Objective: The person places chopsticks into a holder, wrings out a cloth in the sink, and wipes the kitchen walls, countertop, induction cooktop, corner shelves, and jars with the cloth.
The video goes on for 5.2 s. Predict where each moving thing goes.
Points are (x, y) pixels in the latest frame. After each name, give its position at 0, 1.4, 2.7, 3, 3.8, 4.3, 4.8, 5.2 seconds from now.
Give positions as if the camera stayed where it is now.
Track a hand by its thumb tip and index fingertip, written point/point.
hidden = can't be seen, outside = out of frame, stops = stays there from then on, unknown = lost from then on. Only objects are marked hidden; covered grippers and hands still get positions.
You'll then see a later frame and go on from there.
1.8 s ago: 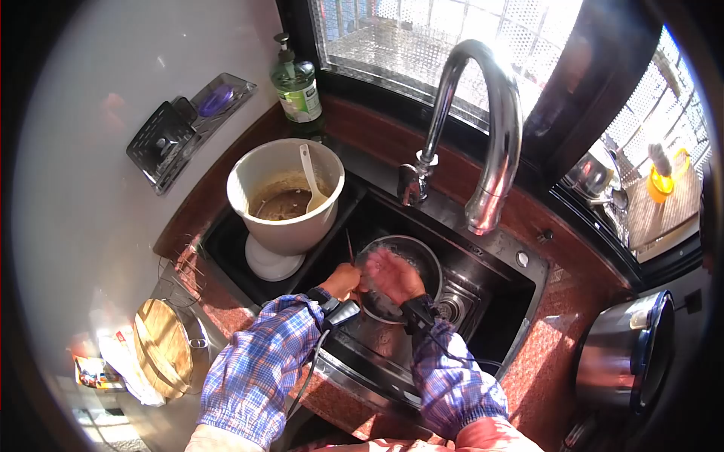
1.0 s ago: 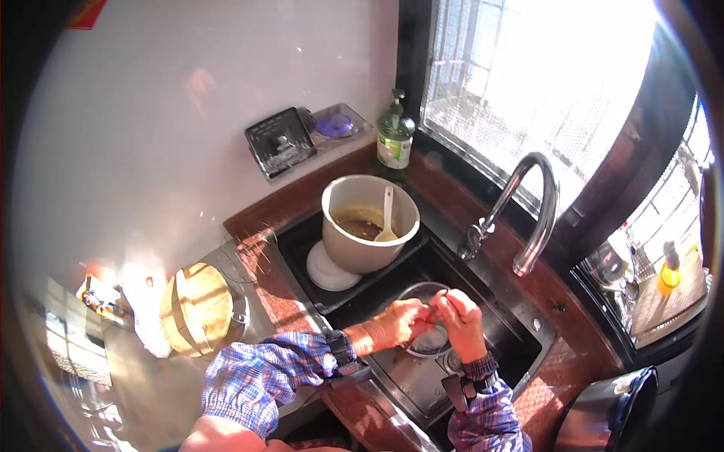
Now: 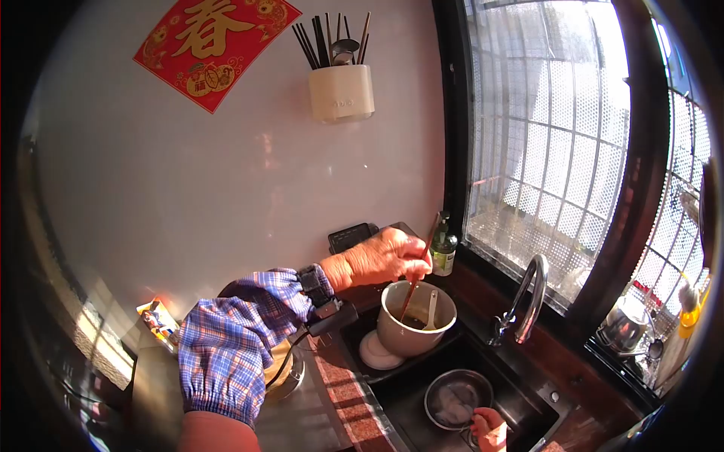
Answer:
left hand: (429, 270)/(427, 270) (328, 66)/(320, 58) outside outside outside unknown
right hand: (477, 417)/(477, 408) (452, 444)/(460, 431) unknown

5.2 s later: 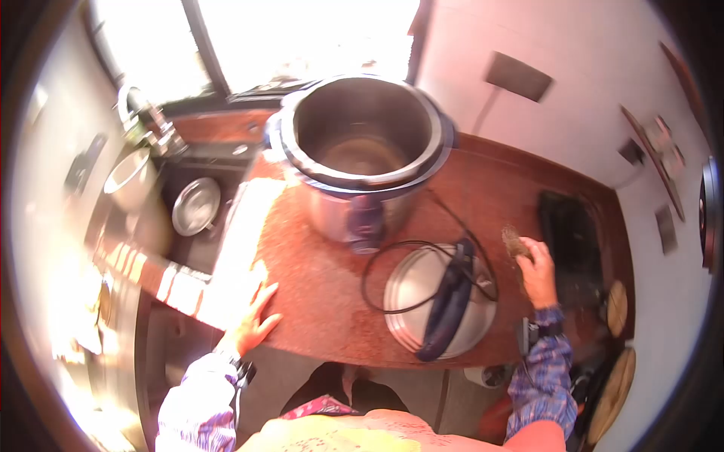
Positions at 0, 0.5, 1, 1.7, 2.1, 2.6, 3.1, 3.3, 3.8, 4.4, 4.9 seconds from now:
white-grey cleaning cloth: (198, 208) (198, 208) (198, 208) (198, 208) (173, 212) (120, 238) (141, 253) (160, 260) (157, 260) (120, 241) (123, 244)
tan loofah scrubber: (515, 245) (250, 245) (228, 261) hidden hidden hidden hidden hidden hidden hidden hidden
left hand: (280, 319)/(273, 287) (274, 317)/(265, 288) (268, 317)/(258, 293) (131, 269)/(127, 265) (132, 262)/(130, 256) stops
right hand: (522, 259)/(522, 242) (275, 284)/(254, 262) (249, 307)/(226, 290) (188, 209)/(187, 208) (170, 204)/(173, 200) (120, 241)/(118, 236) (143, 259)/(142, 256) (161, 266)/(157, 263) (158, 265)/(156, 264) (121, 241)/(120, 240) (124, 243)/(123, 241)

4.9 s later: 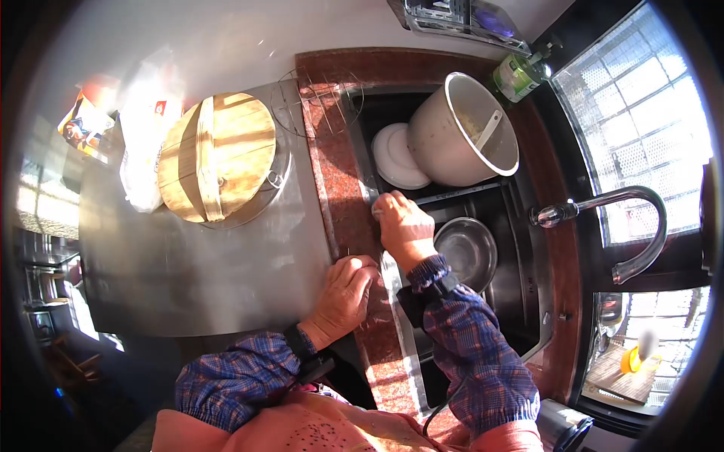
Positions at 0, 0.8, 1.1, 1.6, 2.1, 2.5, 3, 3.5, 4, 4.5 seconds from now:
white-grey cleaning cloth: (377, 210) (390, 240) (393, 245) (392, 244) (428, 265) (452, 258) (451, 254) (514, 268) (510, 308) (523, 321)
left hand: (368, 284)/(376, 275) (368, 286)/(376, 275) (368, 287)/(377, 276) (371, 287)/(379, 277) (376, 284)/(379, 278) (377, 282)/(382, 277) (379, 282)/(383, 278) (496, 262)/(481, 281) (515, 297)/(502, 303) (518, 336)/(509, 331)
right hand: (381, 212)/(381, 206) (384, 223)/(383, 219) (384, 227)/(381, 223) (383, 222)/(383, 226) (440, 237)/(443, 244) (469, 260)/(475, 251) (455, 262)/(463, 252) (524, 275)/(527, 269) (538, 293)/(528, 293) (544, 287)/(531, 281)

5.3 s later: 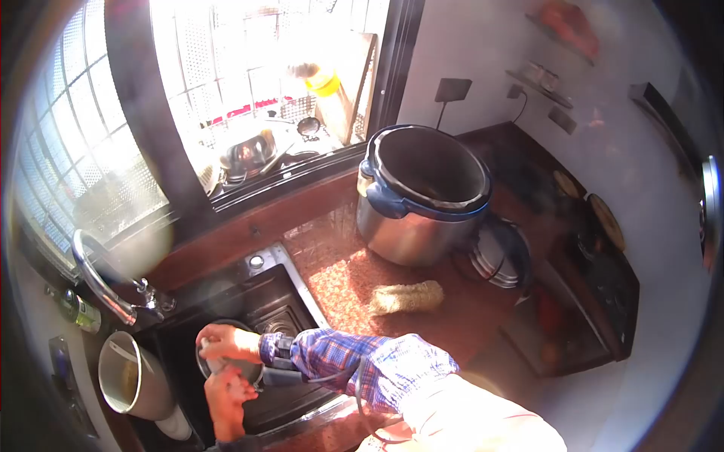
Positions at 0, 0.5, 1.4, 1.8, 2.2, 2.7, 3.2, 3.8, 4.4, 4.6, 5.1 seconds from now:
white-grey cleaning cloth: (226, 366) (242, 370) (252, 353) (284, 359) (276, 384) (301, 441) (417, 411) (560, 300) (541, 227) (517, 211) (475, 166)
left hand: (227, 372)/(238, 372) (245, 366)/(252, 369) (275, 366)/(278, 371) (294, 368)/(297, 370) (282, 399)/(271, 387) (272, 438)/(265, 432) (368, 408)/(354, 390) (547, 300)/(540, 294) (480, 314)/(477, 300) (481, 313)/(470, 298) (488, 292)/(477, 280)
right hand: (203, 352)/(199, 345) (204, 360)/(207, 367) (249, 370)/(239, 344) (272, 337)/(271, 349) (284, 392)/(279, 381) outside/(294, 426) (474, 394)/(451, 400) (573, 285)/(564, 286) (537, 238)/(530, 231) (514, 224)/(506, 220) (466, 175)/(459, 170)

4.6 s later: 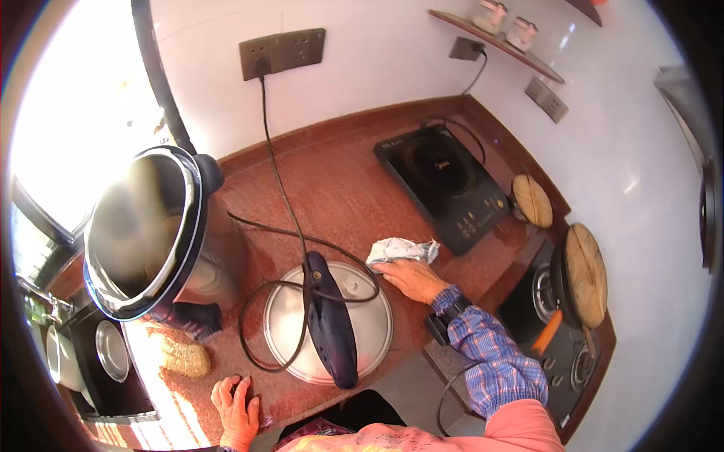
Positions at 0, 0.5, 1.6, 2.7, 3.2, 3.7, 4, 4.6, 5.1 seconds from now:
white-grey cleaning cloth: (402, 252) (359, 164) (379, 119) (299, 25) (259, 28) (237, 24) (236, 35) (232, 44) outside
left hand: (258, 404)/(246, 383) (258, 391)/(240, 372) (263, 385)/(238, 369) (262, 390)/(236, 372) stops
right hand: (388, 276)/(377, 266) (337, 179)/(332, 170) (373, 112)/(380, 106) (271, 31)/(268, 30) (259, 32)/(252, 32) (245, 37)/(236, 33) (246, 47)/(237, 41) (241, 49)/(234, 45) outside

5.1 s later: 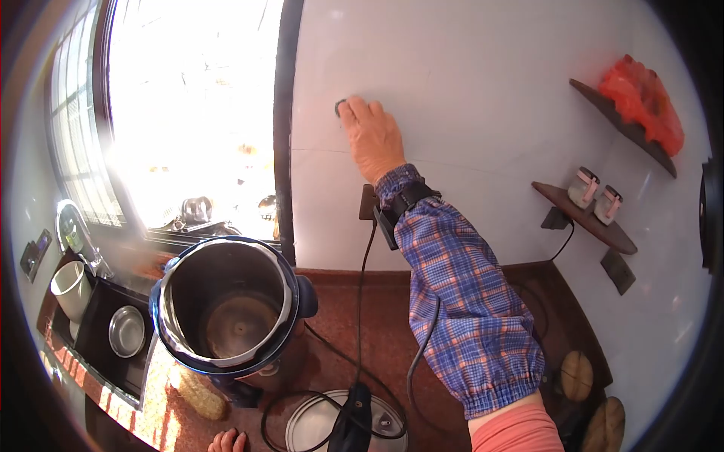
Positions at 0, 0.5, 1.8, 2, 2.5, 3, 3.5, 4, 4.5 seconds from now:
white-grey cleaning cloth: (344, 108) (329, 174) (306, 226) (304, 189) (301, 174) (306, 201) (404, 195) hidden hidden
right hand: (349, 128)/(345, 119) (336, 182)/(331, 174) (307, 234)/(297, 227) (312, 196)/(306, 189) (300, 167)/(305, 167) (303, 192)/(303, 191) (408, 189)/(401, 189) (365, 195)/(363, 197) (356, 236)/(356, 236)

